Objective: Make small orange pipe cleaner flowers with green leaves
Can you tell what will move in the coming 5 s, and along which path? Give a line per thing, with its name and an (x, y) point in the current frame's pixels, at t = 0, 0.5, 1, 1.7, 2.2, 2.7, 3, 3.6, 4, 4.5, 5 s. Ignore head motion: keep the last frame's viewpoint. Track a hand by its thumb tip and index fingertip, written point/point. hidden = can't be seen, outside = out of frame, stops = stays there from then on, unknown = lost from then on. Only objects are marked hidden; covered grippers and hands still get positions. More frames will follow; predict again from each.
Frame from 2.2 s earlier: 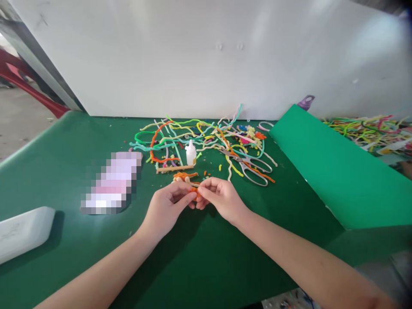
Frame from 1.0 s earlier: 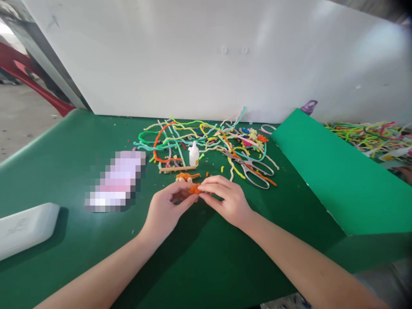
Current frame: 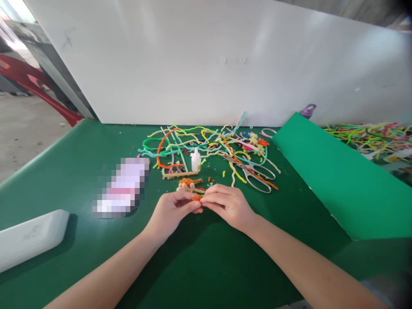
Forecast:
orange pipe cleaner flower with green stem: (196, 198) (198, 199) (199, 196) (198, 199) (198, 194) (199, 194) (199, 194) (198, 194) (190, 186) (188, 187) (191, 191)
silver scissors: (250, 171) (250, 171) (250, 171) (249, 170) (248, 164) (255, 148) (254, 151) (256, 152) (218, 176) (207, 187) (205, 189)
left hand: (201, 202)/(200, 200) (201, 202)/(200, 202) (201, 198)/(201, 196) (202, 202)/(199, 202) (201, 198)/(198, 193) (201, 198)/(199, 194) (201, 198)/(199, 194) (198, 196)/(197, 192) (189, 188)/(189, 185) (190, 191)/(187, 186) (193, 194)/(190, 192)
right hand: (206, 204)/(200, 204) (203, 203)/(199, 205) (255, 161)/(252, 161) (251, 176)/(254, 172) (256, 172)/(259, 163) (264, 158)/(265, 145) (256, 161)/(262, 149) (244, 161)/(254, 156) (218, 190)/(230, 169) (214, 195)/(221, 180) (209, 203)/(218, 185)

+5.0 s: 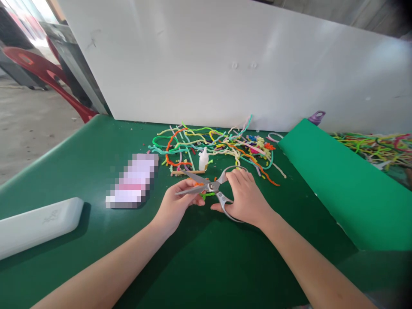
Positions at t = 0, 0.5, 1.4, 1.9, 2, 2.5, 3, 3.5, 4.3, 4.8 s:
silver scissors: (214, 187) (213, 188) (214, 189) (213, 187) (214, 188) (214, 190) (214, 189) (215, 189) (251, 160) (254, 170)
right hand: (217, 201)/(226, 185) (219, 200)/(223, 188) (228, 197)/(226, 189) (220, 197)/(223, 187) (216, 201)/(224, 188) (213, 204)/(223, 190) (224, 194)/(227, 191) (223, 193)/(230, 194) (254, 168)/(258, 166) (254, 171)/(259, 164)

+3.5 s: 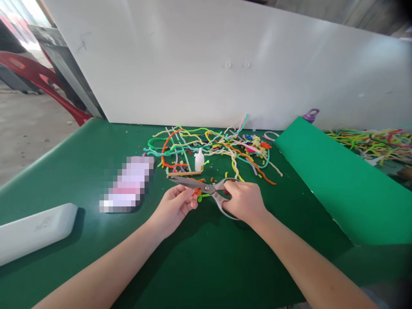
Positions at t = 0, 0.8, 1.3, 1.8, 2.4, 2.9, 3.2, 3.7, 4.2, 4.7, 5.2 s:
orange pipe cleaner flower with green stem: (197, 192) (196, 188) (196, 191) (203, 196) (202, 197) (201, 195) (201, 192) (202, 193) (205, 194) (205, 193) (206, 197)
silver scissors: (210, 190) (246, 160) (249, 169) stops
left hand: (195, 189)/(193, 194) (195, 190)/(193, 189) (197, 195)/(194, 192) (203, 196)/(202, 197) (205, 200)/(204, 198) (205, 196)/(204, 197) (204, 195)/(202, 195) (202, 196)/(200, 194) (204, 196)/(202, 195) (204, 198)/(204, 193) (204, 198)/(206, 198)
right hand: (219, 193)/(226, 194) (249, 167)/(253, 165) (249, 171)/(254, 163) (210, 199)/(204, 198) (209, 201)/(207, 203) (208, 198)/(205, 201) (208, 195)/(205, 197) (208, 198)/(204, 191) (210, 195)/(208, 195) (208, 198)/(206, 194) (207, 198)/(208, 197)

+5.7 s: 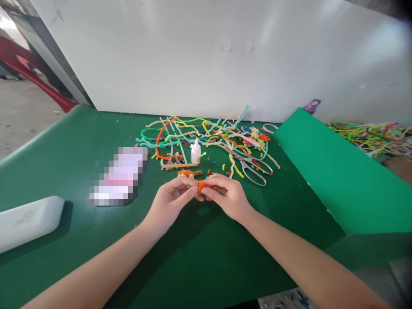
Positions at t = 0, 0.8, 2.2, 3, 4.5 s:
orange pipe cleaner flower with green stem: (201, 186) (207, 193) (207, 192) (201, 188) (199, 189)
left hand: (198, 189)/(199, 189) (204, 198)/(203, 200) (204, 198)/(203, 201) (199, 190)/(198, 188) (200, 191)/(198, 195)
right hand: (204, 192)/(200, 187) (206, 198)/(205, 197) (206, 196)/(205, 192) (205, 187)/(201, 188) (202, 192)/(204, 192)

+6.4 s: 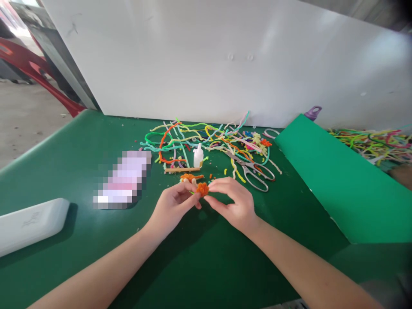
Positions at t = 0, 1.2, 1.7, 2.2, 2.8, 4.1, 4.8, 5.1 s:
orange pipe cleaner flower with green stem: (202, 189) (204, 193) (203, 192) (203, 194) (203, 190) (202, 190) (204, 192) (206, 197)
right hand: (210, 197)/(208, 192) (208, 192)/(204, 190) stops

